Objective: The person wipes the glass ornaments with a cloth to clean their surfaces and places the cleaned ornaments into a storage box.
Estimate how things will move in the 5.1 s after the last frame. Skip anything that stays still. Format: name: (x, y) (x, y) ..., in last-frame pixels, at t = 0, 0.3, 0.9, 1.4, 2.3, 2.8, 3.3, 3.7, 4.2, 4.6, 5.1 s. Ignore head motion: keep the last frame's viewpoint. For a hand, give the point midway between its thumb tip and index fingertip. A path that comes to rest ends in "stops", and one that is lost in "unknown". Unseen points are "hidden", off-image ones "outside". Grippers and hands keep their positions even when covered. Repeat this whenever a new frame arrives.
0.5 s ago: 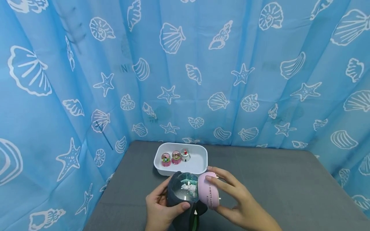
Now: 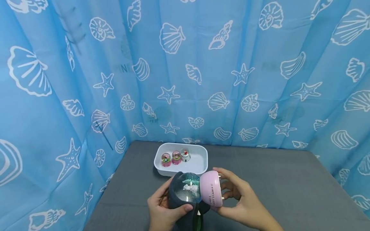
large snow globe with pink base: (199, 189) (203, 189) (206, 190) (206, 191) (213, 192) (225, 194) (220, 199) (218, 194) (214, 194) (213, 196) (214, 198)
dark gray cleaning cloth: (184, 214) (186, 214) (185, 206) (185, 207) (184, 201) (188, 198) (187, 199) (186, 199) (187, 202) stops
left hand: (187, 188) (190, 188) (192, 191) (193, 191) (191, 190) (190, 189) (191, 190) (192, 190) (199, 194) stops
right hand: (217, 187) (220, 183) (222, 188) (221, 194) (225, 192) (226, 186) (222, 186) (220, 189) (212, 187) (212, 191) (217, 194)

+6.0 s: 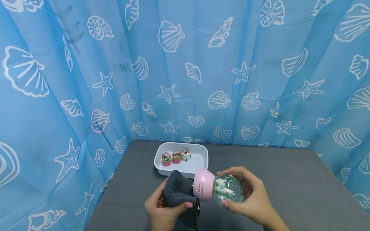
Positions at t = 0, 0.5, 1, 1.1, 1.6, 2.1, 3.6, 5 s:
large snow globe with pink base: (217, 188) (210, 191) (206, 188) (206, 188) (208, 185) (208, 184) (204, 184) (208, 187)
dark gray cleaning cloth: (182, 194) (184, 199) (182, 195) (182, 194) (188, 198) (186, 196) (182, 195) (184, 199)
left hand: (186, 188) (195, 189) (193, 182) (193, 182) (192, 186) (195, 187) (190, 185) (194, 189)
right hand: (226, 186) (219, 190) (214, 188) (214, 188) (215, 184) (215, 182) (212, 186) (218, 184)

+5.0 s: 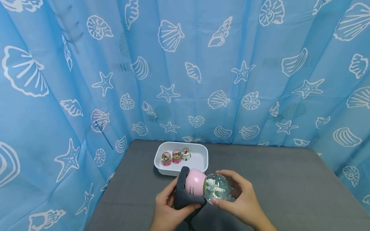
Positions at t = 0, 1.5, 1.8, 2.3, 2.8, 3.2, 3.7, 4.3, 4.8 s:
large snow globe with pink base: (208, 186) (209, 185) (209, 187) (210, 187) (211, 187) (212, 187) (211, 187) (214, 177) (213, 171)
dark gray cleaning cloth: (184, 198) (183, 198) (184, 199) (185, 198) (185, 198) (185, 197) (185, 198) (185, 196) (177, 194)
left hand: (194, 188) (194, 188) (194, 189) (196, 191) (197, 191) (197, 190) (196, 189) (193, 189) (186, 187)
right hand: (218, 184) (222, 184) (221, 188) (222, 191) (224, 188) (223, 184) (224, 187) (226, 175) (224, 168)

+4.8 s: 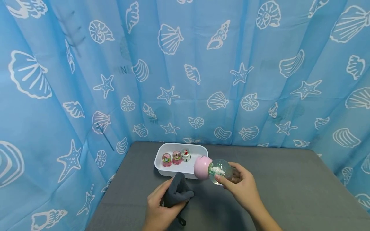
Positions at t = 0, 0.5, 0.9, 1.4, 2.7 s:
large snow globe with pink base: (212, 171) (208, 163) (204, 158) (199, 157) (196, 159)
dark gray cleaning cloth: (177, 194) (169, 193) (160, 189) (175, 198) (183, 208)
left hand: (185, 186) (177, 187) (168, 184) (184, 195) (195, 218)
right hand: (223, 169) (219, 159) (213, 154) (206, 150) (199, 154)

